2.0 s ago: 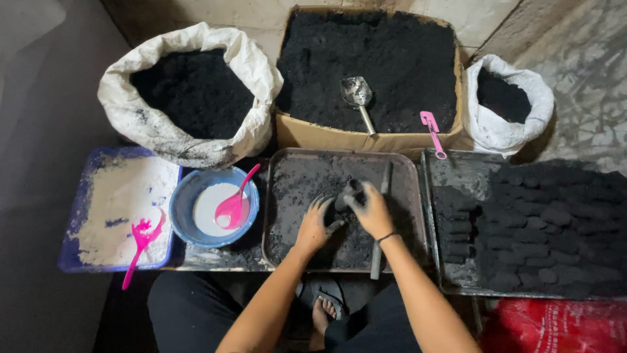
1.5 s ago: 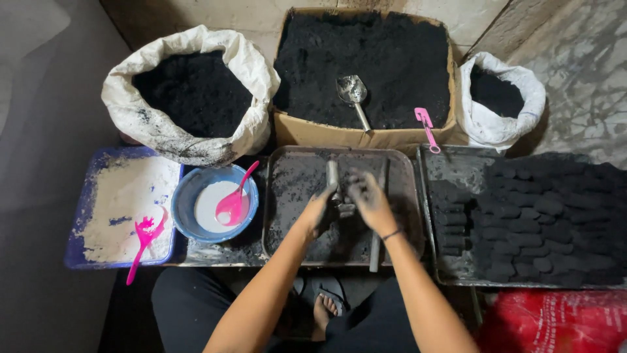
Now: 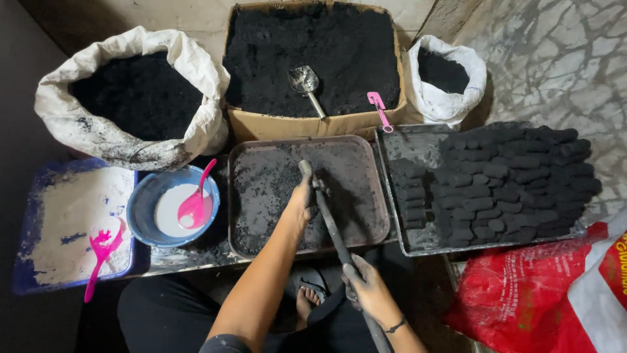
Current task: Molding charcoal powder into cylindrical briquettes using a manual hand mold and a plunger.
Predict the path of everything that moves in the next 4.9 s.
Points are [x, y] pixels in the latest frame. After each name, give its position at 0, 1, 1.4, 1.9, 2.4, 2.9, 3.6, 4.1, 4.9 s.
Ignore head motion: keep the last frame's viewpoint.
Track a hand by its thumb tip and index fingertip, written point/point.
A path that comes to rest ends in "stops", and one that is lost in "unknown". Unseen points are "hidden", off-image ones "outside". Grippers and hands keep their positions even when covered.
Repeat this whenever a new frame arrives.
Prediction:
short metal tube mold: [307, 176] [335, 190] [339, 201] [257, 176] [246, 184] stops
long gray plunger rod: [348, 265] [351, 270] [358, 266] [359, 229] [358, 203] [361, 195] stops
black cylindrical charcoal briquette: hidden hidden [342, 177] [341, 181] [343, 178] [315, 180] [298, 183] [304, 179] [327, 184]
left hand: [309, 168]/[321, 181] [341, 191]/[343, 200] [356, 204]/[344, 213] [267, 191]/[247, 180] [272, 192]/[269, 198] [300, 182]/[287, 197] [305, 166]/[291, 173] [303, 168]/[298, 170] [324, 179]/[320, 179]
right hand: [343, 264]/[346, 273] [346, 249]/[345, 255] [348, 240]/[344, 247] [353, 219]/[362, 216] [337, 191]/[353, 168] [307, 197]/[320, 165] [296, 200]/[301, 163] [298, 192]/[305, 156] [314, 196]/[330, 164]

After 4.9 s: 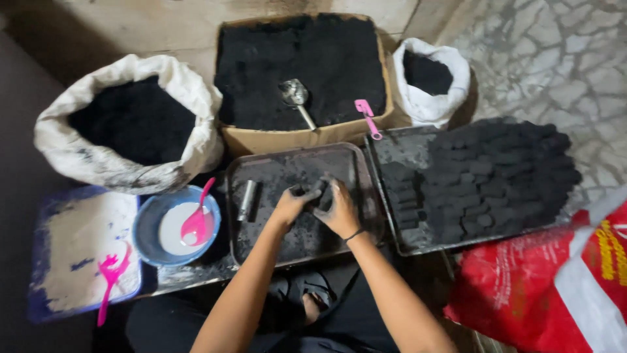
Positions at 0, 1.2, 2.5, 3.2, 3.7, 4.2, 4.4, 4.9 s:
short metal tube mold: [248, 200] [252, 196] [302, 198] stops
black cylindrical charcoal briquette: [323, 197] [431, 228] [409, 234] stops
left hand: [320, 191]/[316, 190] [251, 207]/[241, 202] [286, 249]/[271, 202] [279, 221]/[291, 179] [285, 220]/[288, 189] [284, 228]/[279, 205] [276, 229]/[278, 211] [277, 199]/[267, 198]
right hand: [312, 208]/[325, 178] [401, 241]/[425, 229] [295, 213]/[306, 186] [304, 226]/[302, 186] [306, 226]/[308, 198] [307, 226]/[310, 203] [307, 223]/[314, 209] [312, 212]/[316, 211]

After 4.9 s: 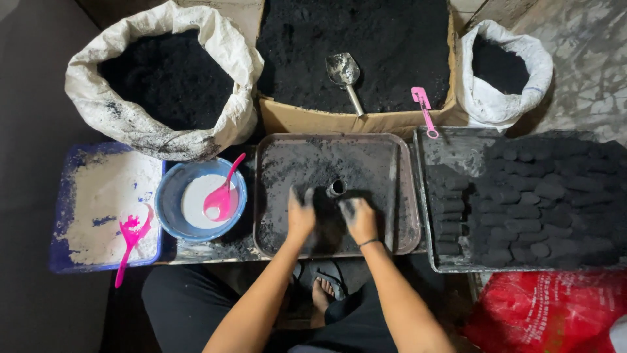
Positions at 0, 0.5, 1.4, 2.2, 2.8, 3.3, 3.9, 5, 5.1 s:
left hand: [310, 187]/[298, 184] [339, 203]/[345, 179] [340, 197]/[336, 176] [338, 200]/[338, 166] [338, 192]/[335, 172] [335, 197]/[335, 180] [337, 197]/[336, 181] [313, 211]/[300, 172] [303, 229]/[301, 190]
right hand: [342, 204]/[347, 203] [362, 174]/[364, 177] [338, 170]/[344, 162] [336, 189]/[348, 170] [339, 212]/[346, 193] [336, 215]/[340, 198] [342, 220]/[343, 209] [343, 227]/[353, 200] [346, 246]/[342, 217]

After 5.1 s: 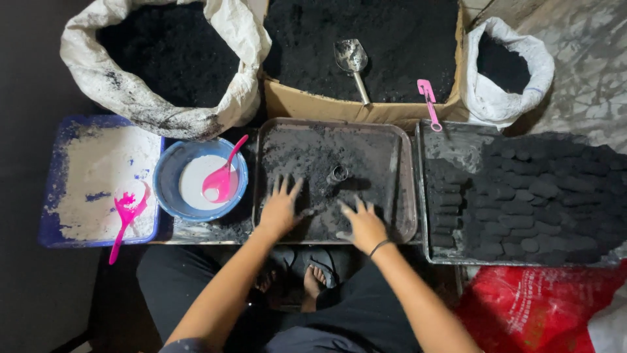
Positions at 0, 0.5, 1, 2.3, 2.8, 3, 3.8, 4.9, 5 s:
long gray plunger rod: [393, 192] [393, 192] [393, 192] [390, 195] [414, 154] [419, 144] [382, 148] [359, 145] [358, 148]
left hand: [302, 216]/[302, 177] [298, 195]/[300, 192] [326, 162]/[324, 161] [341, 188]/[337, 157] [338, 185]/[338, 165] [339, 186]/[337, 165] [339, 185]/[338, 165] [345, 180]/[343, 175] [344, 177]/[342, 175]
right hand: [345, 234]/[342, 206] [346, 219]/[347, 211] [353, 174]/[351, 157] [394, 220]/[384, 218] [415, 160]/[419, 158] [422, 146]/[430, 146] [379, 143]/[383, 141] [339, 137]/[356, 161] [341, 140]/[360, 162]

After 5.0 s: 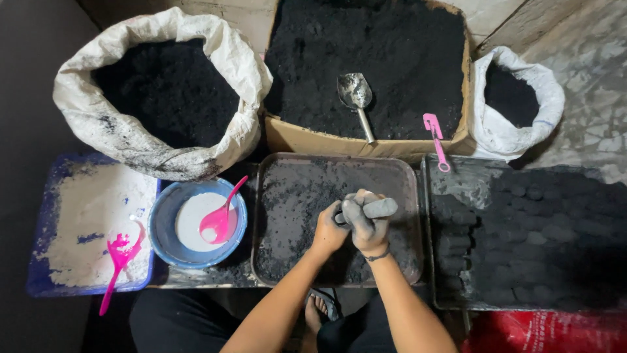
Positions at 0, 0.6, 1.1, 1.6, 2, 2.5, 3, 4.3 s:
long gray plunger rod: [364, 212] [368, 216] [416, 220] [428, 226] [434, 239] [370, 217] [366, 203] [374, 248]
left hand: [348, 220]/[346, 217] [351, 220]/[348, 208] [351, 225]/[339, 203] [354, 226]/[341, 204] [358, 228]/[342, 203] [353, 223]/[350, 212] [354, 221]/[350, 215] [351, 225]/[344, 203]
right hand: [346, 196]/[367, 221] [348, 190]/[351, 212] [406, 178]/[399, 202] [440, 191]/[434, 198] [441, 197]/[423, 216] [347, 191]/[352, 213] [344, 190]/[351, 209] [348, 220]/[357, 238]

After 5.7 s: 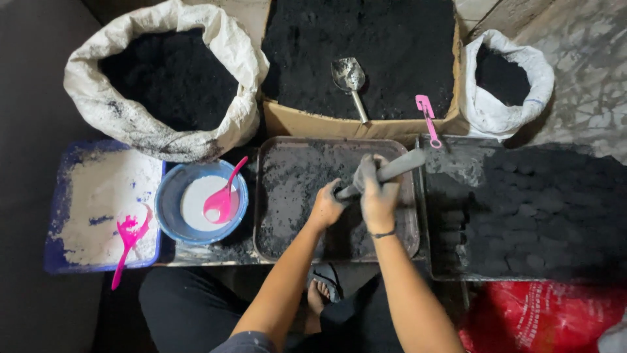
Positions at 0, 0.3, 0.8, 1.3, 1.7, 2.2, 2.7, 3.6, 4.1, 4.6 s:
long gray plunger rod: [379, 176] [375, 173] [372, 178] [368, 180] [389, 182] [373, 190] [367, 188] [377, 206] [360, 193] [356, 188]
right hand: [368, 156]/[363, 174] [357, 154]/[359, 176] [363, 151]/[377, 179] [356, 159]/[368, 182] [389, 151]/[394, 179] [361, 171]/[358, 191] [355, 165]/[369, 184] [370, 189]/[376, 211] [342, 182]/[356, 201] [333, 175]/[358, 198]

